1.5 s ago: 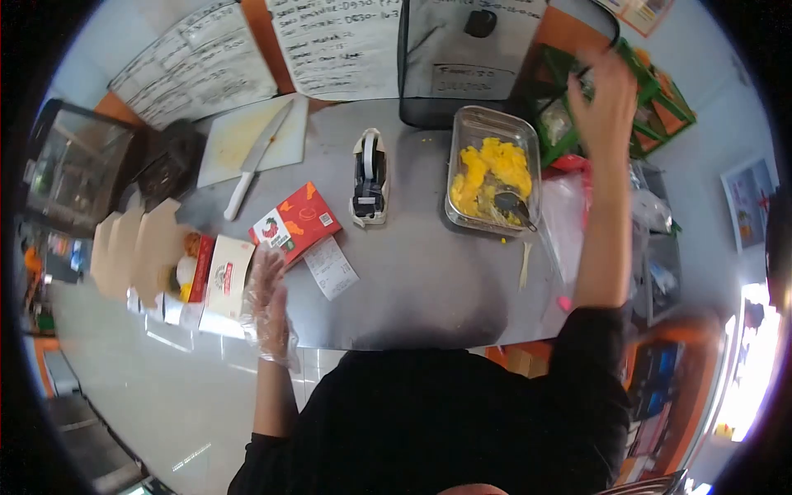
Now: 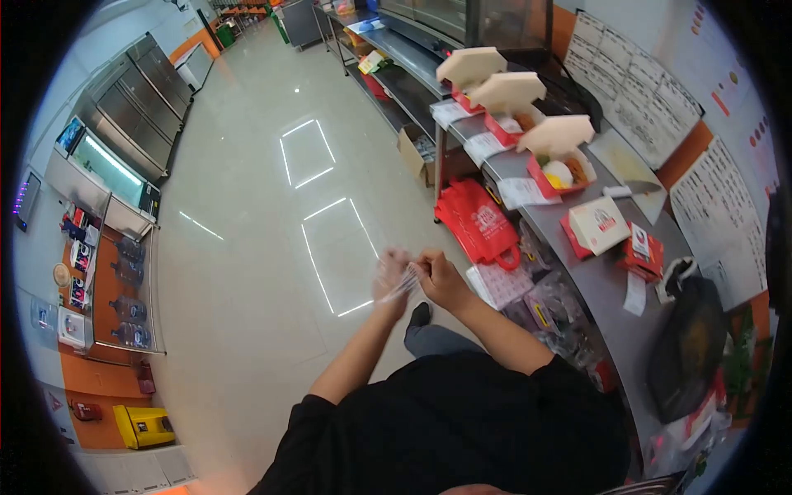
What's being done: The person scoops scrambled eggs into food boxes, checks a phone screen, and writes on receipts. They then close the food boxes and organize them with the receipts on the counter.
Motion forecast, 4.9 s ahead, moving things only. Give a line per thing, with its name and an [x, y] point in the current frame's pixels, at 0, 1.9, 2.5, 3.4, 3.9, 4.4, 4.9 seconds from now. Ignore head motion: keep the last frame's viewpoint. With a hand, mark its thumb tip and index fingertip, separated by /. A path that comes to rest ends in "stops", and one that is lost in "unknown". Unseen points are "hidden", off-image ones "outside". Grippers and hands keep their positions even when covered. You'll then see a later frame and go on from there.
left hand: [408, 254]/[405, 255] [411, 56]/[408, 48] [406, 204]/[407, 205] unknown
right hand: [408, 276]/[417, 263] [311, 234]/[313, 234] [405, 337]/[418, 336] outside outside outside outside

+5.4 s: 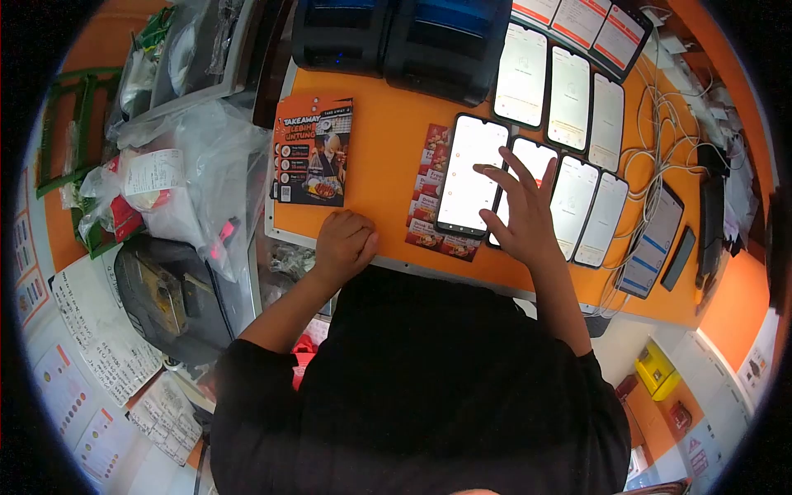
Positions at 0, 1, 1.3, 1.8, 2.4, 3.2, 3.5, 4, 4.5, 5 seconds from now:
left hand: [374, 235]/[369, 235] [374, 232]/[370, 232] [374, 233]/[371, 232] [375, 231]/[372, 231] [373, 237]/[371, 235] [366, 241]/[365, 239] [369, 241]/[368, 239] [625, 325]/[635, 326] [616, 421]/[636, 427] [599, 438]/[615, 447]
right hand: [482, 208]/[484, 171] [487, 226]/[487, 197] [467, 243]/[464, 208] [484, 246]/[480, 221] [602, 52]/[616, 35] [584, 34]/[599, 26] [588, 29]/[604, 20] [328, 177]/[322, 183] [300, 289]/[297, 269] [295, 332]/[300, 301]

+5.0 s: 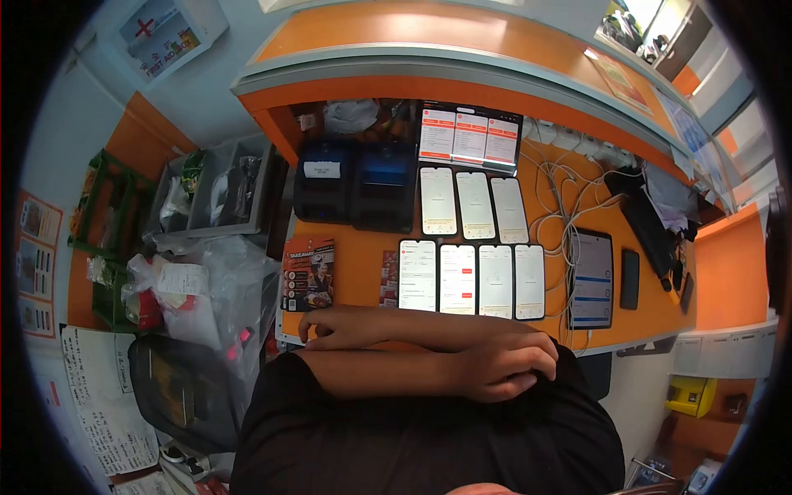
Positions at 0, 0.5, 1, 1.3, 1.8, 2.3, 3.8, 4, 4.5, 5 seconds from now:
long printed receipt: [322, 170] [322, 170] [322, 170] [322, 170] [322, 170] [322, 170] [387, 168] [375, 209] [293, 475] outside
left hand: [531, 380]/[546, 377] [473, 364]/[481, 366] [428, 346]/[431, 341] [421, 342]/[422, 335] [409, 335]/[412, 327] [400, 321]/[399, 316] [329, 204]/[290, 174] [299, 218]/[291, 197] outside/[262, 475] outside
right hand: [304, 347]/[307, 338] [264, 329]/[267, 322] [367, 280]/[376, 280] [355, 277]/[368, 277] [257, 303]/[254, 303] [403, 250]/[404, 230] [403, 166]/[402, 158] [368, 201]/[370, 179] [302, 489]/[272, 467] outside

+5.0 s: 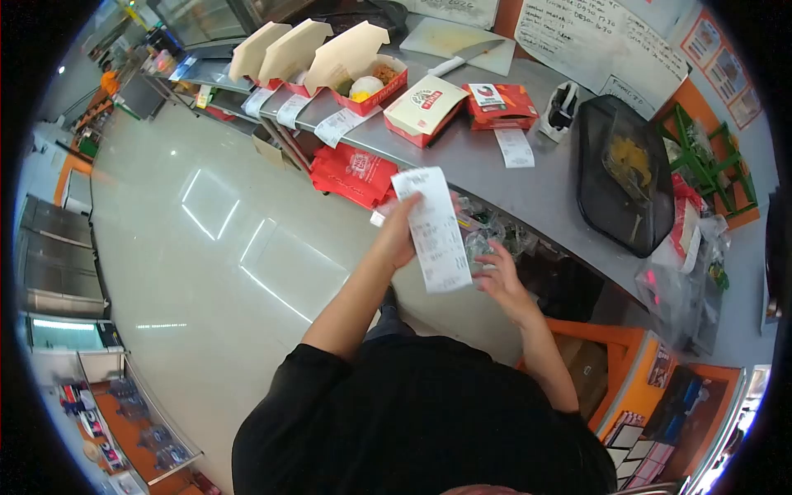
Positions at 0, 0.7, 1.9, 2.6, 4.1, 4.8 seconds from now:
small cream and red food box: [424, 109] [422, 99] [407, 95] [412, 94] [452, 105] [509, 130]
red printed food box: [500, 105] [500, 105] [500, 105] [500, 105] [526, 141] [548, 168]
long printed receipt: [432, 229] [434, 171] [418, 166] [418, 166] [418, 166] [461, 167]
white paper receipt: [515, 147] [515, 147] [515, 147] [515, 147] [537, 171] [578, 195]
black pen: hidden hidden hidden [509, 144] [545, 170] [561, 220]
left hand: [418, 196]/[441, 192] [421, 130]/[396, 90] [394, 140]/[371, 105] [382, 110]/[381, 104] [426, 134]/[428, 102] [463, 154]/[466, 109]
right hand: [482, 278]/[493, 242] [436, 172]/[440, 157] [453, 134]/[454, 116] [498, 130]/[499, 129] [528, 164]/[550, 162] [558, 216]/[572, 205]

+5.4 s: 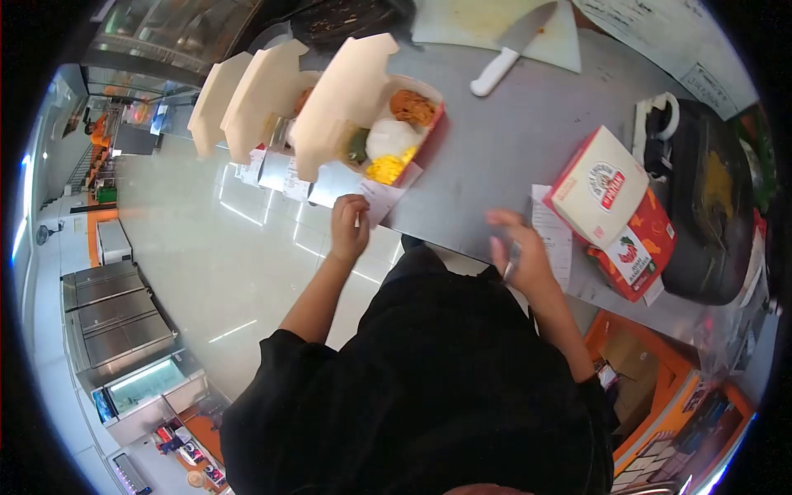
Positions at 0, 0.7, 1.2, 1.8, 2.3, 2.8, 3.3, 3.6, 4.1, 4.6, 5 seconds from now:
food box with chicken, rice and egg: [390, 134] [426, 116] stops
white order receipt: [381, 200] [430, 194] [441, 182] stops
black pen: [512, 260] [487, 124] [473, 191] [484, 205] [494, 205] [436, 156] [470, 198] [491, 211] [483, 209] [491, 213] [484, 208]
clear zip bag of green sauce: [356, 146] [356, 146] [356, 146] [356, 146] [356, 146] [424, 137] stops
left hand: [364, 213]/[365, 208] [398, 216]/[422, 188] [414, 216]/[439, 187] [414, 219]/[436, 189] [417, 219]/[437, 190] [414, 208]/[433, 189] [416, 207]/[436, 186] [416, 209]/[437, 185] [419, 210]/[435, 186] [419, 213]/[438, 193] [422, 216]/[439, 197]
right hand: [494, 239]/[496, 224] [472, 120]/[487, 111] [470, 181]/[479, 171] [460, 193]/[464, 187] [470, 188]/[472, 187] [436, 142]/[450, 129] [458, 187]/[461, 181] [466, 197]/[469, 195] stops

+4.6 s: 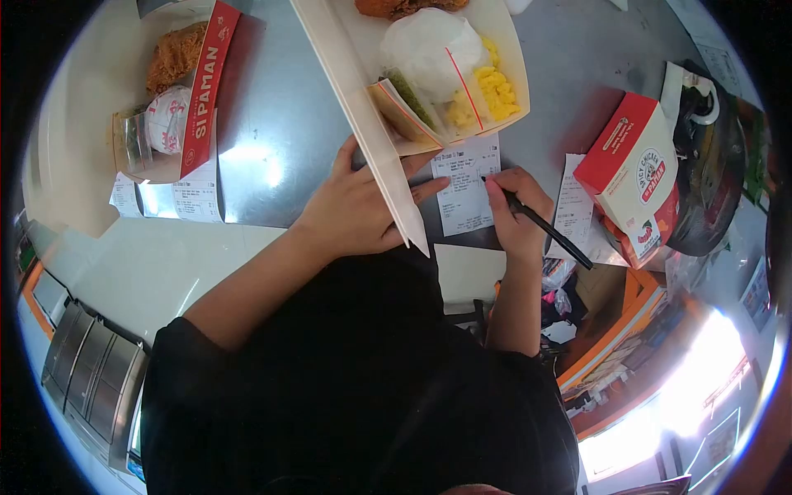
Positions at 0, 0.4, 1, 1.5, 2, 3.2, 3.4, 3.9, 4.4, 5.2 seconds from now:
food box with chicken, rice and egg: [431, 57] [431, 57] [431, 57] [431, 57] [431, 57] [431, 57] [431, 57] [433, 54] [318, 142] [379, 111]
black pen: [537, 222] [532, 219] [536, 222] [538, 224] [537, 225] [523, 206] stops
left hand: [419, 216]/[442, 178] [418, 211]/[438, 176] [412, 210]/[437, 178] [419, 211]/[439, 179] [418, 205]/[437, 176] [396, 239]/[434, 215] [481, 224]/[514, 178] [478, 169]/[492, 140] [244, 204]/[216, 205] [320, 116]/[250, 52]
right hand: [487, 184]/[491, 181] [486, 180]/[490, 179] [487, 186]/[493, 186] [487, 189]/[492, 193] [488, 185]/[494, 194] [503, 206]/[502, 177] [478, 224]/[477, 198] [479, 226]/[482, 198] [505, 213]/[519, 185] [480, 146]/[512, 79]

